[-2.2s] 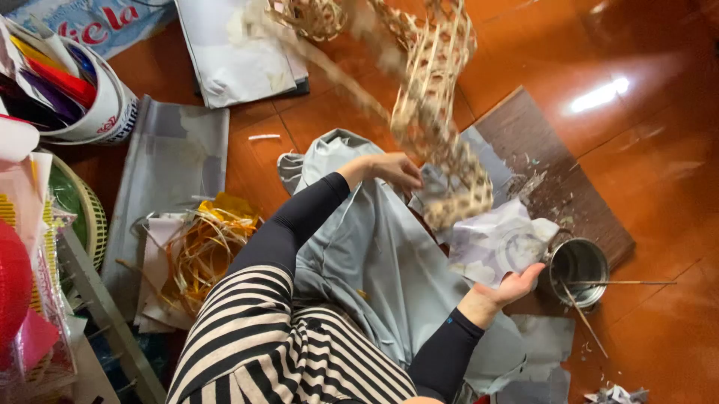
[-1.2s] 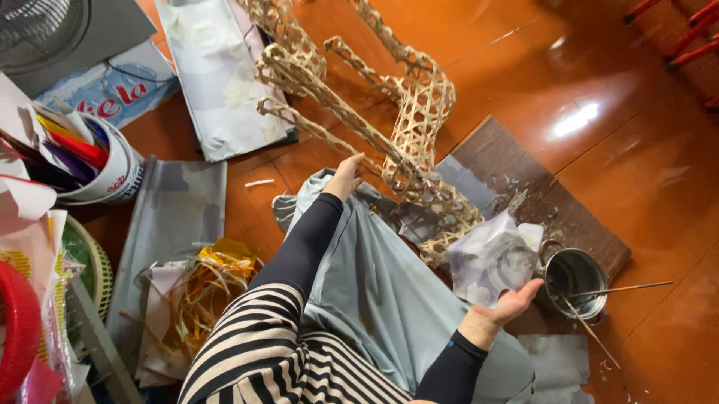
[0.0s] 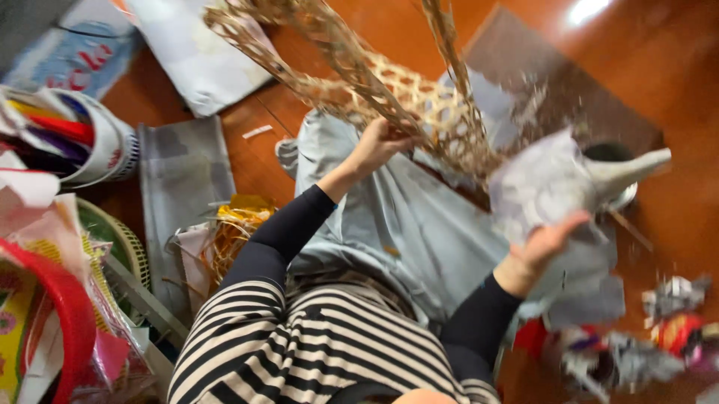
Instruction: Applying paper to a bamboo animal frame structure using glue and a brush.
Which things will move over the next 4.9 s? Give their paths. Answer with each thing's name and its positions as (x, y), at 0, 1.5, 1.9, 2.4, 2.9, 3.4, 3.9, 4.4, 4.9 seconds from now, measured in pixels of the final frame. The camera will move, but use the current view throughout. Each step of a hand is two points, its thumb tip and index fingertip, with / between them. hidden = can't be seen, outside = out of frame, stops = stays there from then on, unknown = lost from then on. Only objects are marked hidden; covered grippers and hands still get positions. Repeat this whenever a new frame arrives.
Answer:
woven bamboo animal frame: (410, 101) (396, 119) (390, 122) (390, 119) (396, 118) (389, 121) (389, 120) (387, 111) (384, 117)
gray patterned paper sheet: (550, 189) (461, 120) (450, 126) (454, 141) (442, 152) (456, 154) (455, 149) (454, 139) (453, 140)
left hand: (417, 139)/(419, 124) (437, 99)/(430, 89) (409, 108)/(413, 106) (409, 114)/(415, 109) (414, 116)/(417, 112) (413, 116)/(410, 114) (414, 116)/(408, 117) (380, 142)/(383, 158) (382, 168)/(380, 165)
right hand: (592, 222)/(584, 184) (415, 161)/(427, 132) (419, 165)/(425, 139) (433, 163)/(436, 143) (520, 152)/(503, 142) (538, 149)/(532, 155) (457, 166)/(467, 154) (432, 167)/(460, 119) (430, 168)/(462, 121)

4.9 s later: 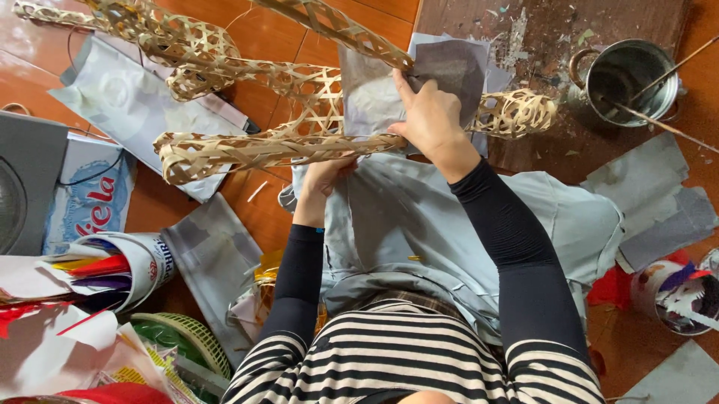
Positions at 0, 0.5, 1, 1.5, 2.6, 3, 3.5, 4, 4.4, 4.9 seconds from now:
woven bamboo animal frame: (331, 101) (327, 100) (333, 96) (327, 98) (325, 92) (319, 89) (319, 83) (328, 82) stops
gray patterned paper sheet: (404, 90) (405, 95) (407, 102) (401, 96) (405, 85) (400, 74) (393, 51) (402, 43) (396, 47) (391, 49)
left hand: (354, 150)/(352, 147) (365, 60)/(366, 34) (392, 53)/(384, 46) (387, 94)/(385, 71) (386, 61)/(397, 61) (373, 45)/(373, 61) (356, 85)/(357, 72) (389, 99)/(394, 72) (384, 98)/(387, 80) (385, 100)/(385, 83)
right hand: (389, 132)/(396, 70) (393, 134)/(399, 72) (393, 139)/(402, 76) (398, 125)/(396, 76) (390, 123)/(396, 64) (393, 80)/(413, 51) (411, 31)/(419, 14) (422, 25)/(423, 10) (415, 27)/(414, 10) (412, 28)/(411, 10)

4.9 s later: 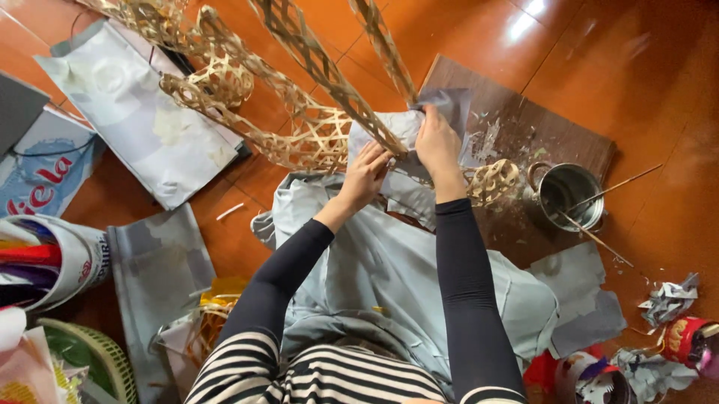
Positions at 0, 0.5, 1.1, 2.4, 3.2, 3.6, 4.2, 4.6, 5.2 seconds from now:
woven bamboo animal frame: (340, 139) (339, 137) (338, 136) (340, 144) (338, 139) (346, 146) (358, 153) stops
gray patterned paper sheet: (404, 129) (401, 129) (401, 130) (400, 140) (403, 152) (421, 173) (417, 183) (413, 180) (409, 188)
left hand: (388, 166)/(393, 153) (406, 185)/(397, 155) (414, 191)/(398, 164) (393, 197)/(383, 202) (413, 138)/(419, 110) (423, 161)/(420, 148) (429, 175)/(430, 160) (423, 166)/(420, 161) (429, 166)/(429, 122)
right hand: (424, 120)/(426, 107) (425, 119)/(425, 104) (425, 118)/(425, 105) (424, 131)/(425, 116) (414, 157)/(422, 134) (460, 163)/(479, 152) (450, 151)/(448, 165) (430, 176)/(435, 165) (426, 164)/(407, 164)

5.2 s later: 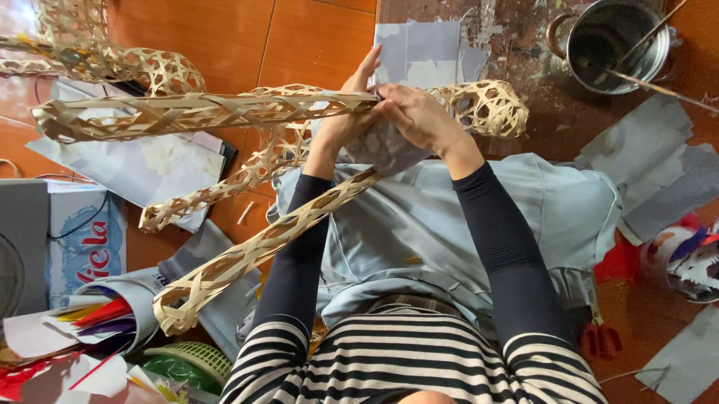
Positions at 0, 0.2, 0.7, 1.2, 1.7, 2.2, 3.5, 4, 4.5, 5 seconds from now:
woven bamboo animal frame: (312, 129) (305, 134) (299, 118) (250, 130) (241, 149) (222, 150) (220, 171) (231, 146) (246, 45) (285, 62)
gray patterned paper sheet: (384, 137) (379, 139) (371, 122) (310, 144) (295, 155) (265, 151) (278, 152) (284, 137) (227, 68) (195, 29)
left hand: (394, 102)/(374, 48) (391, 108)/(391, 74) (364, 80)/(361, 73) (222, 107)/(261, 74) (193, 130)/(231, 96) (147, 139)/(194, 101) (216, 154)/(219, 111) (191, 142)/(212, 84) (217, 113)/(220, 80) (196, 88)/(210, 61)
right hand: (385, 106)/(374, 108) (389, 93)/(381, 92) (443, 106)/(436, 90) (397, 162)/(424, 103) (365, 184)/(374, 164) (345, 159)/(343, 154) (356, 160)/(338, 148) (345, 206)/(343, 138) (396, 163)/(395, 104) (385, 243)/(370, 200)

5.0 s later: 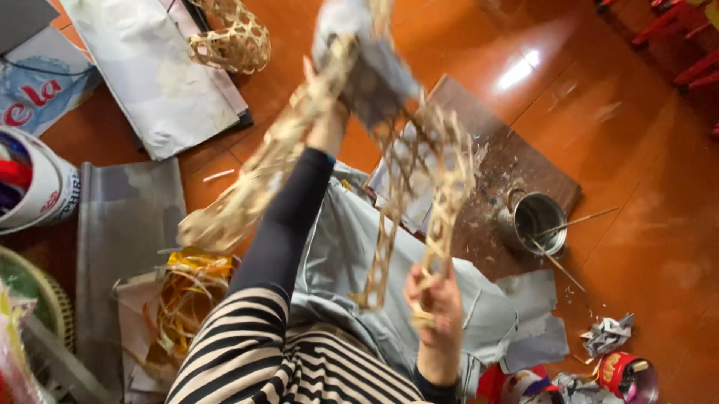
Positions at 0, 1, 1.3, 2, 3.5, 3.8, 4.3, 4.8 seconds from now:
woven bamboo animal frame: (399, 123) (388, 131) (375, 143) (382, 133) (391, 55) (394, 49) (399, 50) (403, 58)
gray patterned paper sheet: (365, 62) hidden hidden hidden (367, 34) (367, 32) (372, 30) (374, 41)
left hand: (337, 92)/(347, 84) (333, 147)/(342, 150) (352, 157)/(356, 163) (397, 196)/(396, 188) (375, 126)/(366, 152) (370, 129)/(367, 150) (369, 130)/(368, 149) (366, 131)/(362, 151)
right hand: (434, 287)/(430, 250) (397, 210)/(396, 201) (402, 239)/(404, 232) (405, 203)/(420, 182) (357, 156)/(373, 139) (360, 154)/(373, 141) (363, 150)/(373, 144) (363, 152)/(378, 139)

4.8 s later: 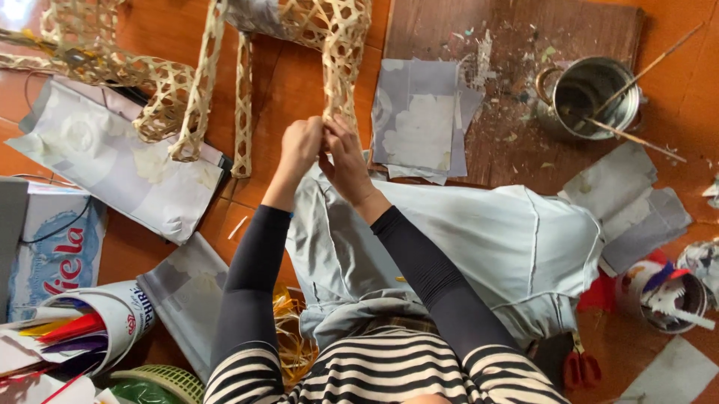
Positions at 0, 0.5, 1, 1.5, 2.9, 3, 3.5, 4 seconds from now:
woven bamboo animal frame: (292, 18) (329, 7) stops
wooden glue brush: (633, 139) (633, 139) (612, 102) (580, 116) (407, 148) (406, 162) (462, 165) (424, 158)
left hand: (314, 118)/(325, 137) (411, 155)/(405, 133) (400, 155)/(383, 136) (388, 153)/(385, 148) (398, 156)/(401, 157) (395, 150)/(403, 151) (396, 154)/(402, 152) (399, 155)/(400, 157)
right hand: (320, 150)/(321, 132) (451, 163)/(454, 165) (627, 125)/(634, 117) (567, 147)/(575, 133) (435, 186)/(424, 167) (433, 200)/(424, 184) (481, 203)/(480, 187) (453, 186)/(445, 171)

